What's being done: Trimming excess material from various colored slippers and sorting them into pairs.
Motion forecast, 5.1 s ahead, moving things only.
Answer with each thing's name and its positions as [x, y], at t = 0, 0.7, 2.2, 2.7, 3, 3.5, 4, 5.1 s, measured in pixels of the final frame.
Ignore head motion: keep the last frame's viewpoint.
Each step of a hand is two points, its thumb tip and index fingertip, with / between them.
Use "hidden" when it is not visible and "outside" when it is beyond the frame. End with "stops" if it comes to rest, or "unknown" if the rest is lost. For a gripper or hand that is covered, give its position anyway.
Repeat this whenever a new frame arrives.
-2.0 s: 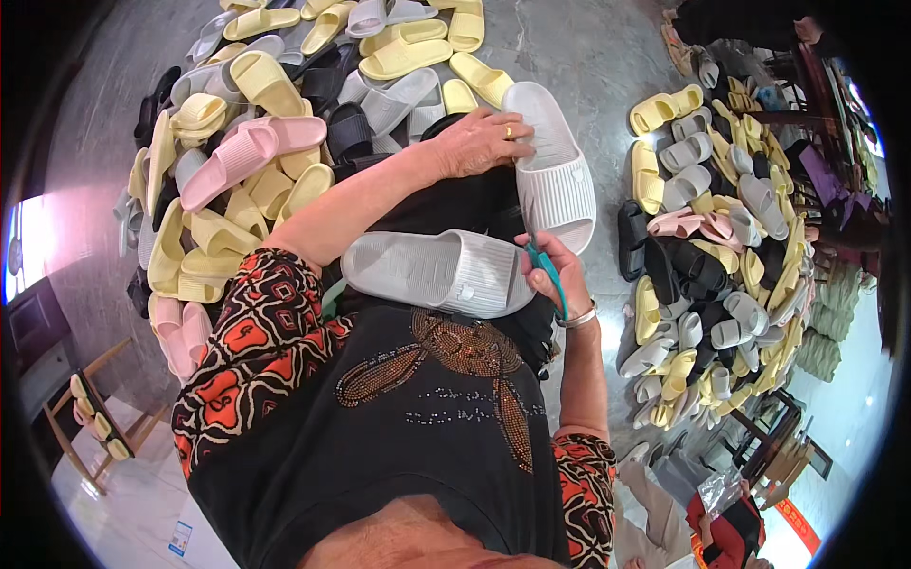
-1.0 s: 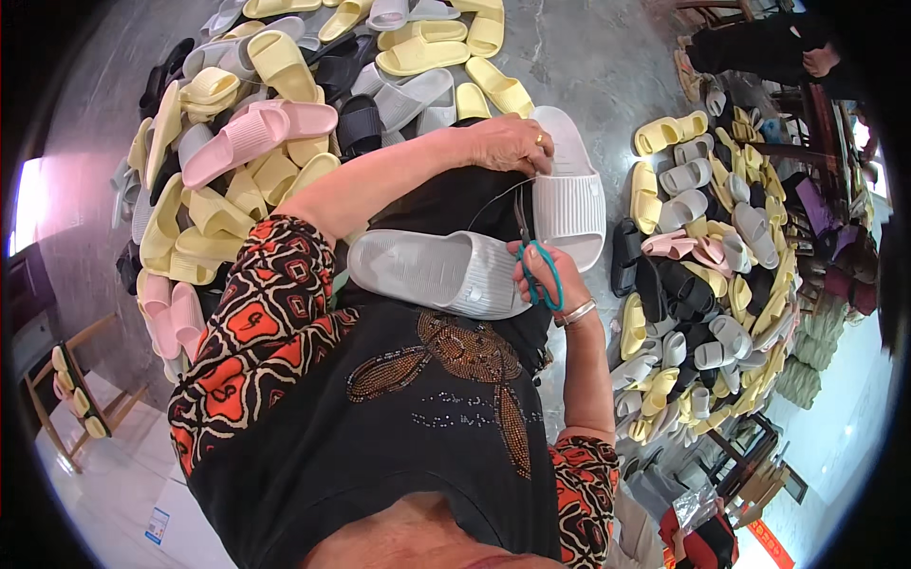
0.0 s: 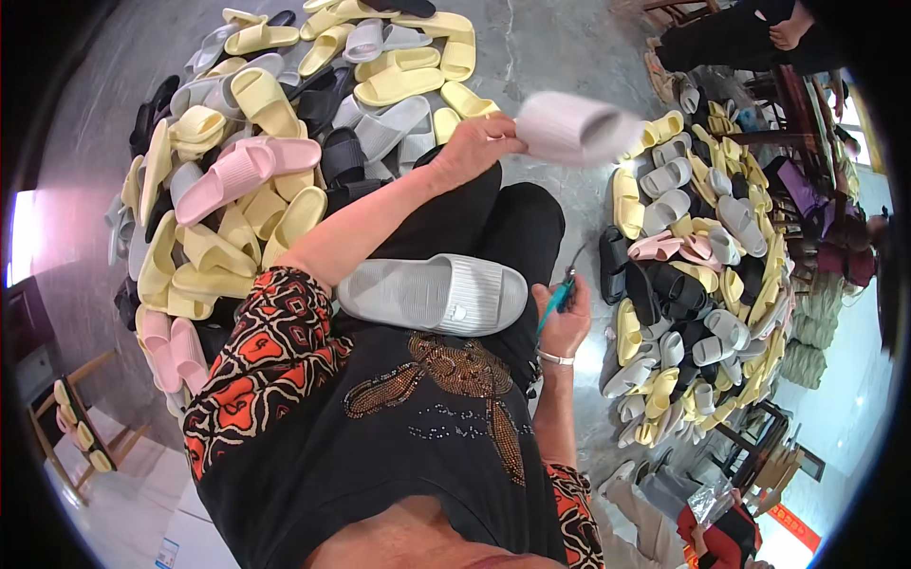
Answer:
teal-handled scissors: [562, 289] [725, 365] [683, 354] [681, 361] [679, 359] [647, 323] [588, 288] [631, 284]
light gray slipper: [576, 128] [469, 159] [509, 189] [516, 191] [523, 200] [517, 214] [488, 208] [514, 189]
light gray slipper: [433, 294] [706, 270] [642, 275] [634, 284] [636, 277] [594, 268] [547, 251] [594, 239]
left hand: [519, 152]/[522, 148] [479, 132]/[468, 137] [509, 167]/[498, 127] [515, 177]/[519, 128] [524, 203]/[491, 135] [486, 152]/[481, 135] [449, 140]/[461, 139] [395, 138]/[413, 154]
right hand: [542, 284]/[569, 272] [718, 333]/[741, 348] [667, 334]/[684, 334] [677, 349]/[686, 343] [667, 351]/[676, 345] [636, 311]/[655, 308] [574, 278]/[592, 278] [609, 280]/[619, 264]

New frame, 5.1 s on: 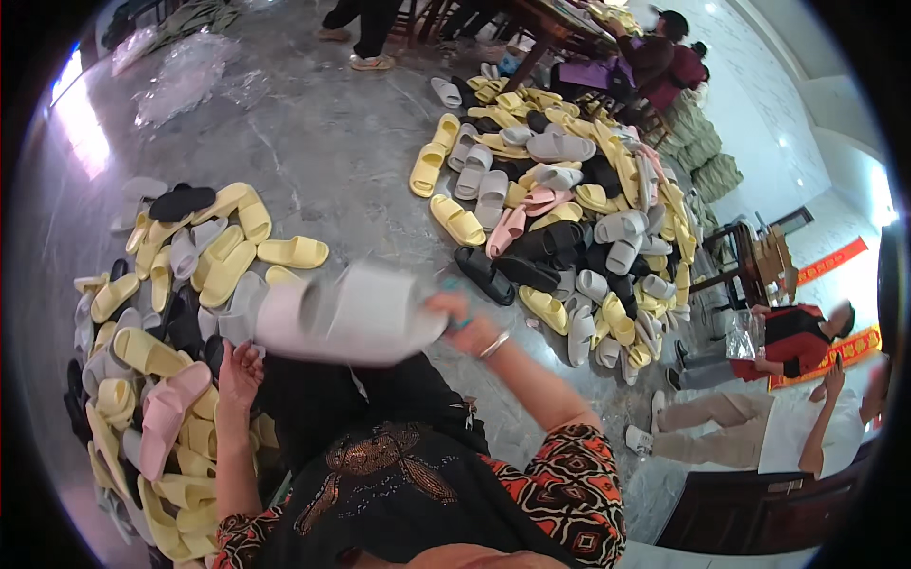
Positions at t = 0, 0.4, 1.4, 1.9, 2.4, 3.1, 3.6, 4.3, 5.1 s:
teal-handled scissors: [453, 304] [563, 205] [464, 324] [451, 305] [391, 365] [421, 289] [396, 268] [366, 203] [388, 298]
black slipper: [252, 387] [252, 387] [238, 361] [219, 390] [249, 417] [135, 347] [258, 291] [328, 282] [354, 340]
black slipper: [220, 364] [220, 364] [220, 364] [222, 283] [323, 342] [323, 342] [323, 342] [323, 342] [373, 391]
left hand: [228, 339]/[248, 341] [243, 384]/[251, 388] [234, 363]/[240, 369] [214, 329]/[234, 318] [273, 393]/[285, 389] [140, 342]/[143, 323] [264, 292]/[264, 278] [285, 330]/[290, 328] [338, 352]/[369, 360]
right hand: [433, 318]/[430, 300] [568, 182]/[552, 182] [461, 301]/[455, 312] [454, 279]/[437, 284] [413, 336]/[368, 370] [436, 271]/[399, 277] [379, 272]/[382, 245] [347, 215]/[339, 188] [381, 304]/[376, 272]

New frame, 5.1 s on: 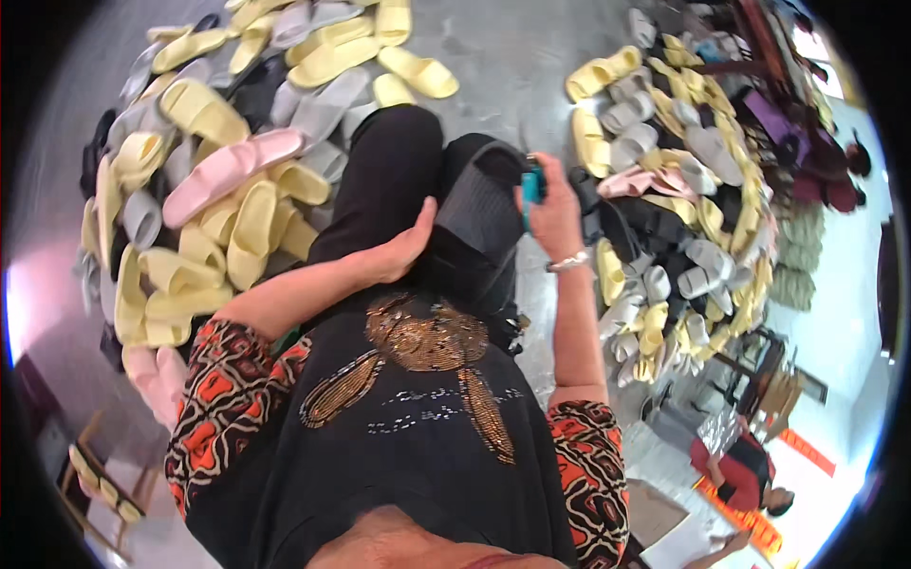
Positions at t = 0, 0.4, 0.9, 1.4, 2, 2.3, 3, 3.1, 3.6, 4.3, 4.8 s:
teal-handled scissors: [531, 188] [548, 167] [762, 247] [603, 242] [593, 238] [591, 224] [586, 274] [532, 297] [463, 291] [564, 225] [627, 275]
black slipper: [477, 211] [487, 200] [798, 161] hidden hidden hidden hidden hidden hidden hidden hidden
black slipper: [453, 270] [465, 263] [796, 174] hidden hidden hidden hidden hidden hidden hidden hidden
pink slipper: [212, 182] [212, 182] [212, 182] [212, 182] [203, 183] [195, 121] [357, 181] [335, 182] [326, 187] [263, 88] [537, 160]
pink slipper: [270, 148] [270, 148] [270, 148] [270, 148] [270, 148] [286, 80] [461, 257] stops
left hand: [434, 205]/[455, 229] [445, 269]/[443, 225] [375, 190]/[385, 181] [260, 187]/[259, 193] [212, 178]/[213, 174] [202, 123]/[205, 114] [338, 156]/[348, 151] [323, 148]/[334, 143] [303, 144]/[314, 140] [215, 104]/[242, 80] [458, 181]/[465, 171]
right hand: [518, 189]/[537, 155] [527, 188]/[536, 158] [782, 244]/[777, 237] [614, 220]/[604, 226] [601, 214]/[595, 220] [596, 203]/[589, 203] [629, 278]/[566, 243] [583, 298]/[501, 278] [502, 261]/[430, 298] [544, 223]/[548, 187] [612, 252]/[621, 223]

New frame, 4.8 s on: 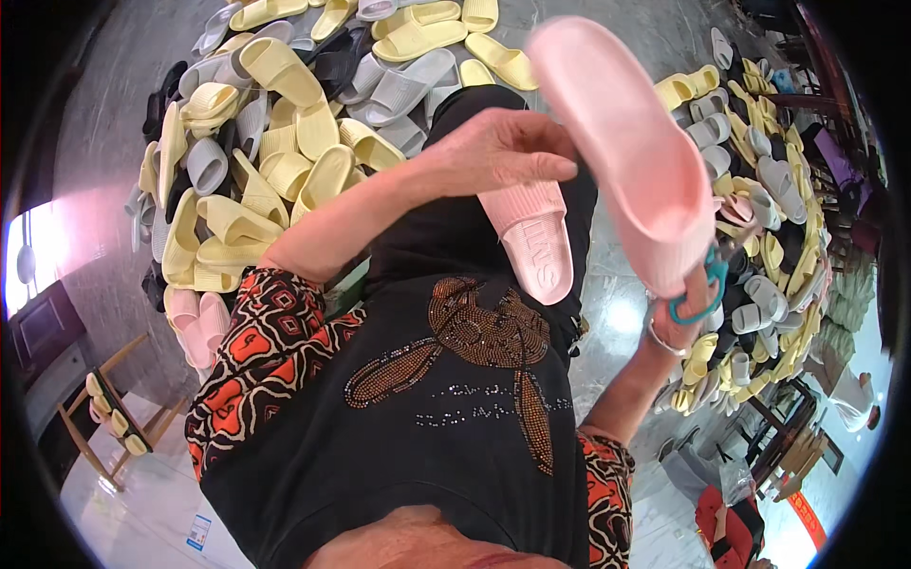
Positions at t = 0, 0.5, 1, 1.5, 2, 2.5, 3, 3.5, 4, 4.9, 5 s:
teal-handled scissors: [705, 284] [655, 379] [644, 358] [603, 308] [606, 275] [714, 283] [761, 275] [651, 279] [656, 252] [593, 261] [581, 251]
pink slipper: [629, 154] [585, 329] [576, 301] [555, 259] [548, 233] [663, 219] [826, 206] hidden hidden hidden hidden
pink slipper: [528, 230] [521, 202] [518, 194] [520, 177] [519, 172] [617, 151] [814, 199] hidden hidden hidden hidden
yellow slipper: [323, 184] [323, 184] [323, 184] [323, 184] [323, 184] [323, 184] [323, 184] [310, 200] [274, 94] [499, 328] [498, 329]
yellow slipper: hidden hidden hidden hidden hidden hidden hidden hidden [371, 126] [469, 169] [469, 169]
left hand: [558, 157]/[564, 149] [520, 139]/[525, 125] outside [506, 108]/[523, 111] [484, 93]/[496, 87] [388, 207]/[386, 206] [370, 215]/[370, 203] [331, 229]/[326, 214] [294, 100]/[301, 86] [467, 334]/[465, 324] [468, 333]/[467, 325]
right hand: [694, 258]/[704, 231] [639, 363]/[644, 348] [629, 346]/[639, 332] [582, 298]/[600, 286] [594, 267]/[612, 254] [689, 269]/[698, 258] [780, 273]/[772, 264] [655, 255]/[648, 260] [665, 233]/[657, 228] [594, 282]/[578, 241] [584, 275]/[567, 239]

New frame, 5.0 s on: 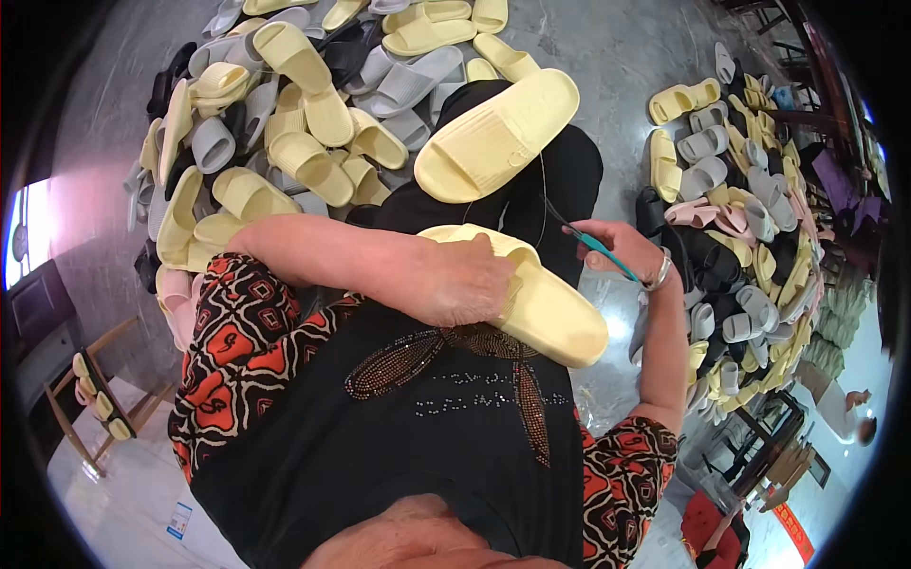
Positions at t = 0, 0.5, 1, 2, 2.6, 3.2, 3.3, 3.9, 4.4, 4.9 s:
teal-handled scissors: [588, 242] [616, 245] [584, 242] [668, 230] [714, 191] [743, 226] [737, 228] [734, 184] [646, 123] [613, 127]
yellow slipper: [521, 293] [531, 293] [527, 299] outside [617, 101] [694, 123] [684, 129] [643, 144] [565, 158] [540, 163]
yellow slipper: [497, 135] [497, 135] [497, 135] [497, 135] [497, 135] [511, 148] [512, 147] [507, 152] [480, 208] [474, 219]
left hand: [476, 312]/[475, 304] [476, 305]/[476, 299] [476, 311]/[478, 306] outside [606, 82]/[611, 106] [508, 115]/[511, 105] [511, 112]/[516, 105] [503, 72]/[509, 83] [530, 108]/[548, 143] [523, 118]/[542, 150]
right hand: [590, 264]/[574, 231] [627, 268]/[598, 235] [597, 273]/[565, 231] [687, 227]/[666, 196] [673, 164]/[718, 164] [745, 198]/[759, 205] [738, 204]/[753, 207] [719, 168]/[727, 158] [620, 125]/[634, 101] [579, 138]/[603, 107]

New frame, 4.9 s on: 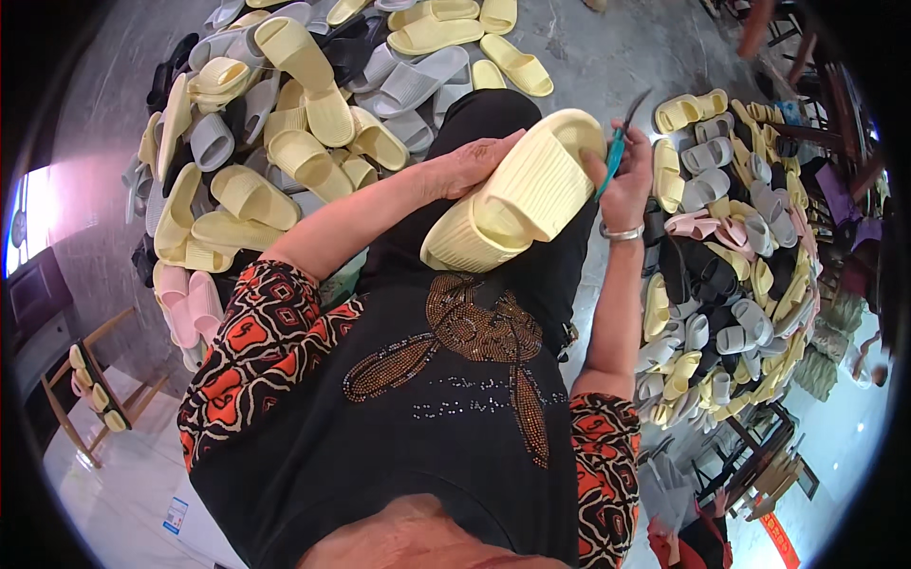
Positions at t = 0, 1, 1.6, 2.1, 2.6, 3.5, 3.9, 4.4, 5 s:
teal-handled scissors: [616, 145] [575, 138] [601, 136] [756, 216] [696, 271] [643, 292] [643, 262] [682, 290] [556, 285]
yellow slipper: [538, 182] [523, 181] [533, 168] [716, 129] hidden hidden hidden hidden hidden
yellow slipper: [468, 238] [477, 243] [482, 230] [668, 101] hidden hidden hidden hidden hidden
yellow slipper: [329, 117] [329, 117] [329, 117] [329, 117] [333, 105] [339, 87] [430, 36] [451, 233] [434, 293]
yellow slipper: [293, 53] [293, 53] [293, 53] [293, 53] [293, 53] [293, 53] outside [533, 207] [513, 212]
left hand: [524, 131]/[542, 164] [479, 220]/[510, 156] [472, 220]/[477, 177] [401, 130]/[410, 122] [376, 152]/[368, 143] [338, 92]/[339, 92] [363, 63]/[374, 40] [388, 224]/[388, 202] [365, 322]/[374, 288]
right hand: [580, 155]/[608, 124] [554, 163]/[576, 118] [577, 160]/[595, 123] [742, 202]/[749, 194] [694, 251]/[691, 241] [652, 271]/[641, 276] [657, 241]/[646, 243] [706, 289]/[683, 258] [574, 290]/[527, 286]

